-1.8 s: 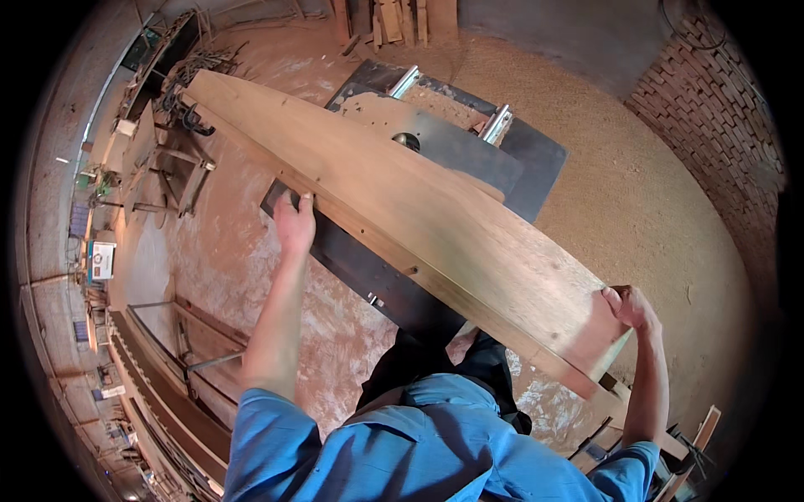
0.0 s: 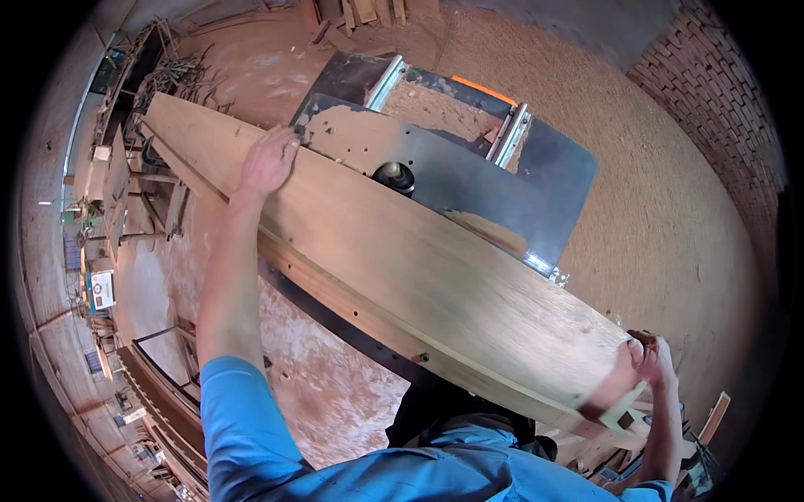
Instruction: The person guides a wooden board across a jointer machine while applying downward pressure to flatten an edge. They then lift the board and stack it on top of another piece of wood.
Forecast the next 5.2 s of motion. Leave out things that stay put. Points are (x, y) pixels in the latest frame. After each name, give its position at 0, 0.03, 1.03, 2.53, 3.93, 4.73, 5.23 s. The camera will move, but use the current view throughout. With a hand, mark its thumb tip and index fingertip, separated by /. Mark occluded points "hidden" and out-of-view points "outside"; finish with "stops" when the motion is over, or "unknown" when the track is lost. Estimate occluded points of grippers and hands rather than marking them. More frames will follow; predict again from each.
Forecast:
left hand: (288, 142)/(284, 134) (292, 141)/(289, 135) (348, 261)/(283, 259) stops

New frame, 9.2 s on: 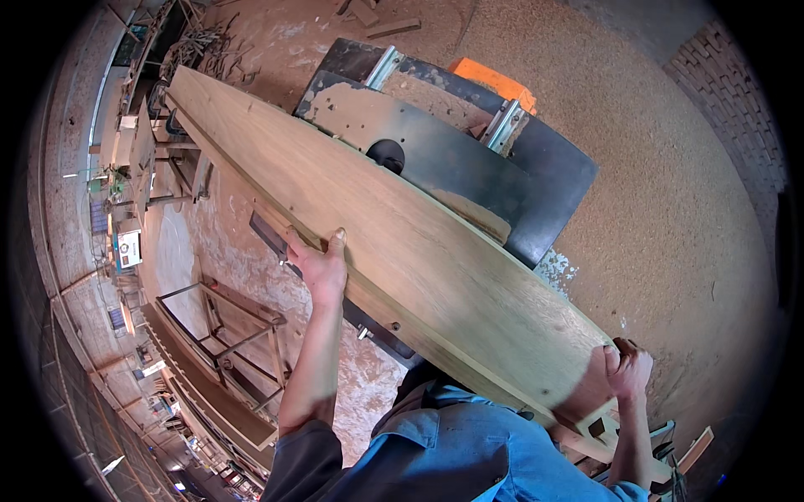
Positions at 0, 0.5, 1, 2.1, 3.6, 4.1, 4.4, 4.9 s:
long wooden board with clamped-on rail: (373, 227) (374, 227) (375, 228) (394, 245) (460, 286) (383, 239) (368, 227) (364, 233)
left hand: (340, 233)/(286, 229) (341, 232)/(286, 230) (342, 229)/(288, 227) (331, 230)/(271, 219) (316, 210)/(267, 208) (334, 223)/(284, 223) (341, 225)/(288, 233) (342, 228)/(286, 241)
right hand: (608, 343)/(615, 349) (610, 341)/(616, 348) (608, 340)/(614, 346) (603, 341)/(608, 344) (525, 299)/(531, 295) (535, 303)/(558, 307) (548, 295)/(568, 279) (537, 298)/(542, 268)

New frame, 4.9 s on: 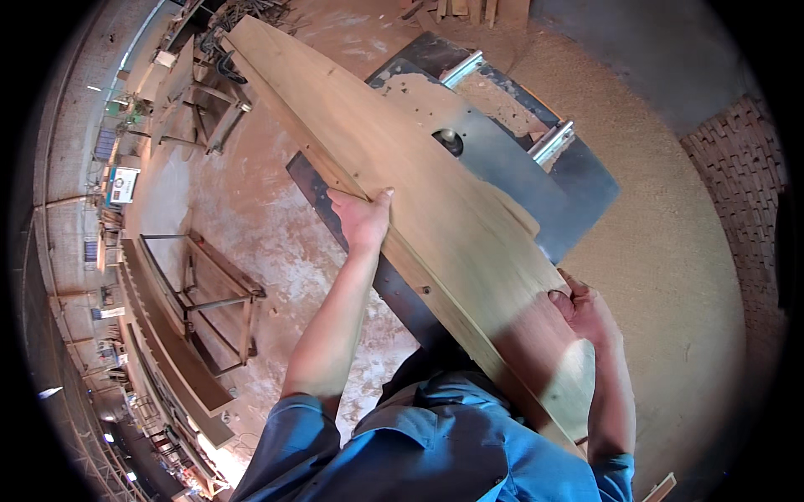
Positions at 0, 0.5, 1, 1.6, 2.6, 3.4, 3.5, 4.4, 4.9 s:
left hand: (389, 193)/(327, 191) (388, 193)/(327, 193) (385, 191)/(326, 188) (380, 192)/(330, 184) (379, 192)/(331, 180) (372, 194)/(326, 183) stops
right hand: (552, 295)/(556, 272) (542, 291)/(552, 279) (541, 291)/(560, 297) stops

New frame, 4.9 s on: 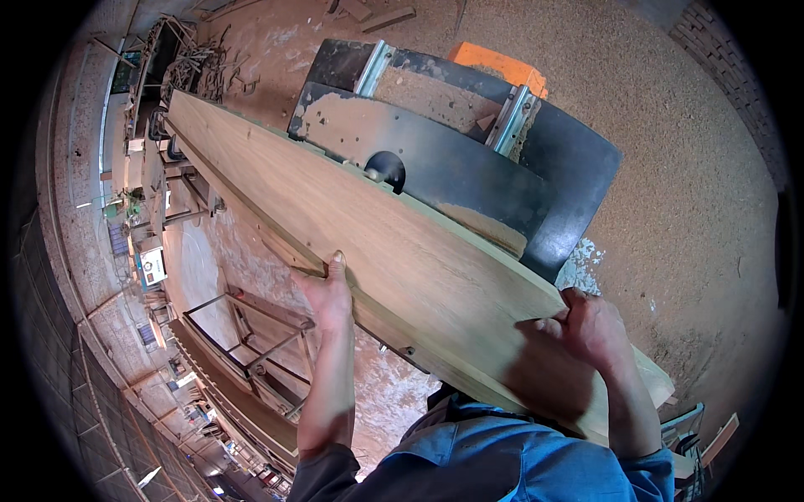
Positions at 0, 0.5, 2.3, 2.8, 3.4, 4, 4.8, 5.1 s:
right hand: (542, 325)/(569, 309) (541, 325)/(569, 308) (539, 324)/(571, 305) (540, 323)/(571, 303) (583, 343)/(602, 315) (584, 356)/(606, 333) (573, 352)/(600, 337) (573, 352)/(601, 335)

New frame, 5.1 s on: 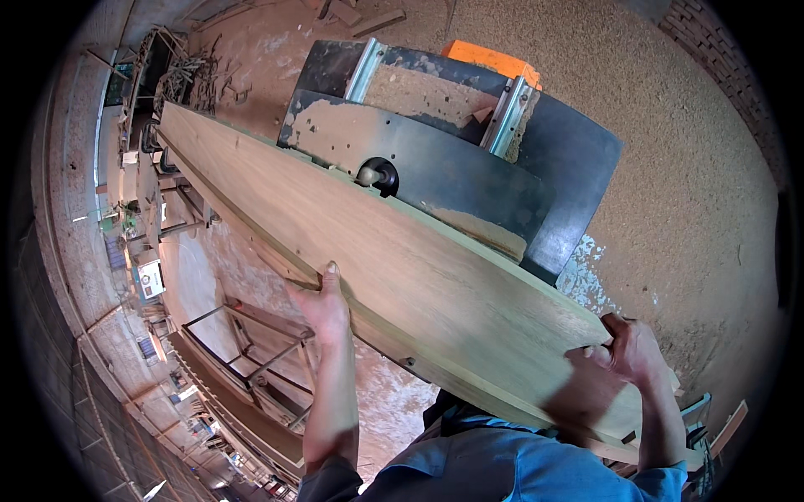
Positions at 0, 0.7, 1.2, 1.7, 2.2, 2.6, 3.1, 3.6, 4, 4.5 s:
left hand: (331, 265)/(286, 269) (331, 263)/(286, 273) (330, 261)/(285, 266) (330, 260)/(285, 270) (331, 259)/(286, 268) (331, 259)/(285, 272) (331, 258)/(285, 274) (326, 258)/(287, 274) (328, 251)/(286, 263) (265, 140)/(261, 136)
right hand: (581, 353)/(608, 334) (583, 352)/(610, 335) (584, 349)/(610, 332) (585, 349)/(612, 332) (587, 348)/(614, 332) (588, 348)/(616, 334) (584, 347)/(614, 333) (586, 344)/(610, 326) (589, 336)/(612, 323) (590, 346)/(614, 326)

